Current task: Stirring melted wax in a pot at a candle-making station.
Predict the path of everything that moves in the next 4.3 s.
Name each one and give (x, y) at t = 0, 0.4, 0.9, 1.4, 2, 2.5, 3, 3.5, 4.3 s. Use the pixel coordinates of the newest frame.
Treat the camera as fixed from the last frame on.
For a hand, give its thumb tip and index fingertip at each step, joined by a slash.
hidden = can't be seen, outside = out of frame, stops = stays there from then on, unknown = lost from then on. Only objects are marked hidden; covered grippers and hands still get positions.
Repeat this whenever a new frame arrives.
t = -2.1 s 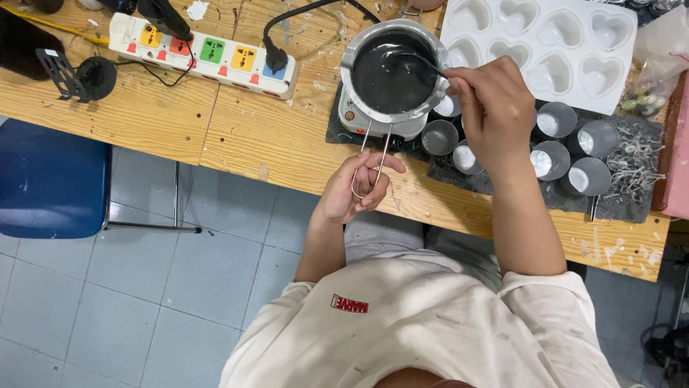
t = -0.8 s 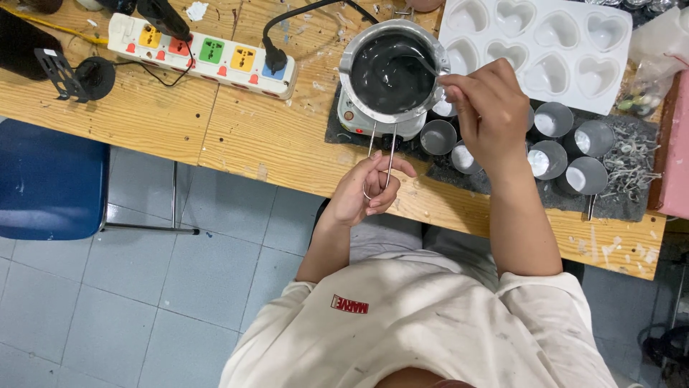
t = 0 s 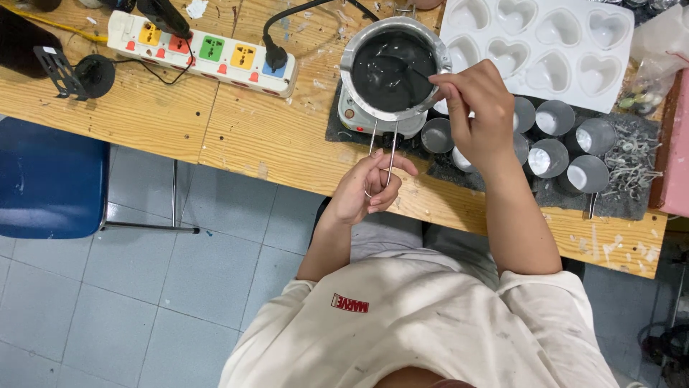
metal stirring spoon: (416, 72) (427, 74) (419, 92) (395, 102) (406, 94) (426, 93) (410, 109) (402, 96) (408, 98)
left hand: (377, 147)/(414, 173) (377, 148)/(414, 173) (375, 147)/(404, 165) (372, 149)/(394, 172) stops
right hand: (444, 80)/(435, 80) (469, 68)/(457, 76) (446, 93)/(444, 94) (413, 136)/(412, 119) (420, 133)/(418, 114) (424, 129)/(430, 115) (423, 139)/(426, 126) (417, 132)/(415, 116) (424, 129)/(423, 118)

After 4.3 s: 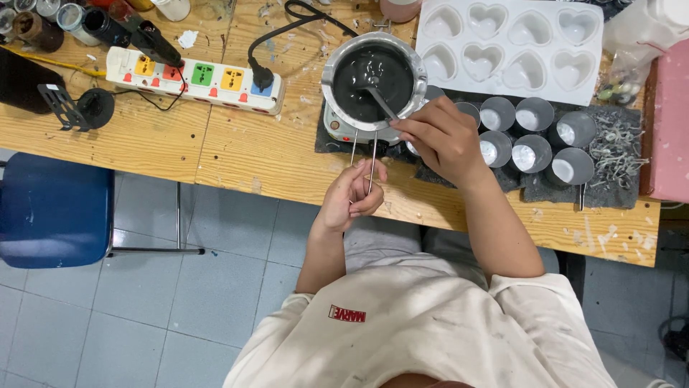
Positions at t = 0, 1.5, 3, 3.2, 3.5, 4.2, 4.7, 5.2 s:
metal stirring spoon: (382, 103) (381, 94) (402, 91) (396, 90) (387, 112) (383, 103) (405, 91) (393, 108)
right hand: (400, 131)/(398, 120) (396, 125)/(395, 110) (414, 114)/(415, 108) (410, 112)/(409, 105) (406, 127)/(408, 122) (405, 119)/(404, 113) (418, 112)/(419, 108) (411, 120)/(414, 116)

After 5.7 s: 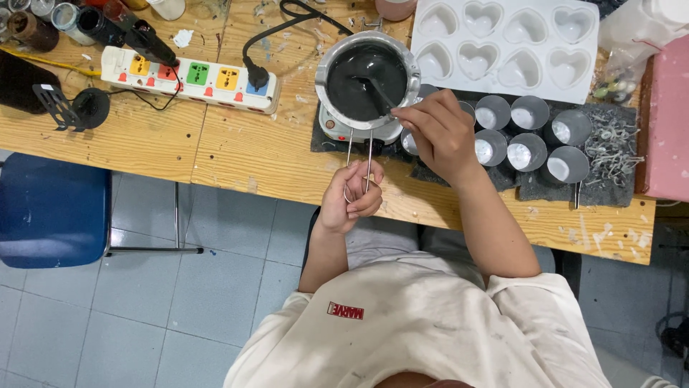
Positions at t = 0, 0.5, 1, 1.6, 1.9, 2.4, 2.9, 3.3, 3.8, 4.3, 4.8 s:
metal stirring spoon: (381, 97) (403, 94) (389, 109) (381, 108) (405, 99) (391, 111) (395, 89) (401, 108) (383, 103) (405, 85) (408, 94)
right hand: (400, 119)/(399, 110) (407, 121)/(412, 116) (403, 125)/(407, 121) (399, 125)/(401, 118) (414, 117)/(419, 115) (414, 118)/(414, 118) (414, 109)/(412, 103) (425, 109)/(424, 111) (403, 118)/(403, 113) (421, 104)/(423, 101) (453, 82)/(438, 84)

